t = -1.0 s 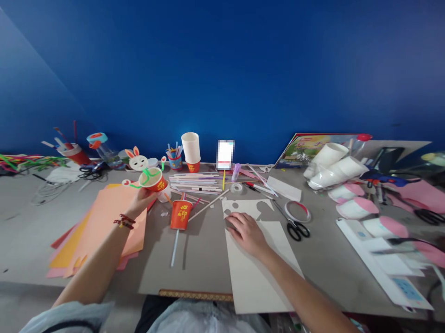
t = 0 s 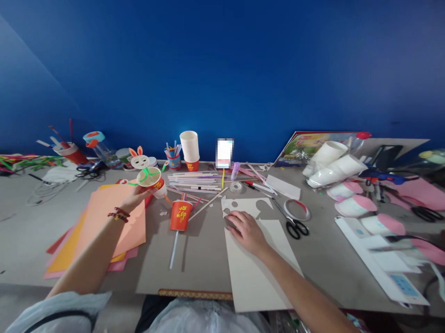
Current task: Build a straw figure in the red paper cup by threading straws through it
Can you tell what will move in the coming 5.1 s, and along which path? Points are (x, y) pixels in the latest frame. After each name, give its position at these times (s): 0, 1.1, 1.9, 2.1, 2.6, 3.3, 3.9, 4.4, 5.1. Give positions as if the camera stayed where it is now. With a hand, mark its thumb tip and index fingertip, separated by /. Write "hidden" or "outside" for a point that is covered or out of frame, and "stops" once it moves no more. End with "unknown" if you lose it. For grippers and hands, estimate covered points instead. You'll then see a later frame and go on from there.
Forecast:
red paper cup with straws threaded through: (180, 216) (180, 216) (180, 216) (180, 216) (180, 216) (180, 216) (169, 221) stops
left hand: (156, 190)/(157, 177) (159, 193)/(162, 183) (158, 190)/(159, 176) (160, 192)/(161, 176) (161, 191)/(161, 176) (145, 197)/(140, 194) (169, 218)/(156, 198) (172, 235)/(169, 217) (231, 288)/(238, 253)
right hand: (230, 225)/(225, 219) (230, 226)/(225, 219) (231, 226)/(226, 220) (231, 226)/(226, 220) (230, 225)/(226, 220) (230, 225)/(225, 219) (231, 223)/(227, 220) (246, 212)/(243, 211) (302, 198)/(309, 190)

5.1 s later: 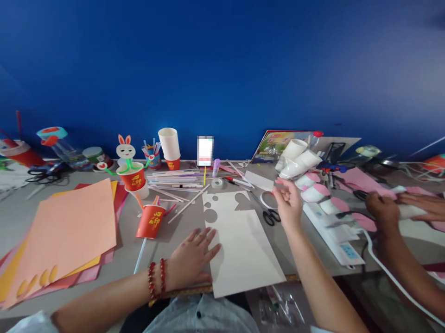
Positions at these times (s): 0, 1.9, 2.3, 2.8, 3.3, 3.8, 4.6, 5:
white paper cup: hidden (167, 138) (166, 138) (181, 132) (232, 195) (225, 190) (221, 193) (232, 195)
left hand: (213, 280)/(220, 245) (221, 278)/(223, 241) (221, 278)/(222, 241) (221, 278)/(222, 242) (222, 250)/(223, 221) (228, 196)/(221, 179) (222, 193)/(215, 186) (231, 202)/(229, 184)
right hand: (274, 187)/(278, 180) (168, 137)/(166, 141) (170, 134)/(166, 137) (192, 133)/(191, 136) (239, 199)/(234, 201) (243, 197)/(239, 190) (243, 195)/(239, 191) (243, 208)/(238, 198)

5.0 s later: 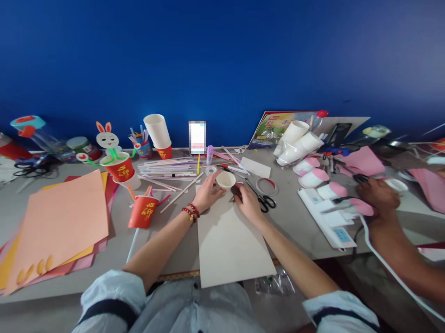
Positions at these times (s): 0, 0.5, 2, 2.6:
left hand: (224, 190)/(222, 171) (225, 190)/(224, 171) (213, 188)/(223, 172) (214, 187)/(223, 173)

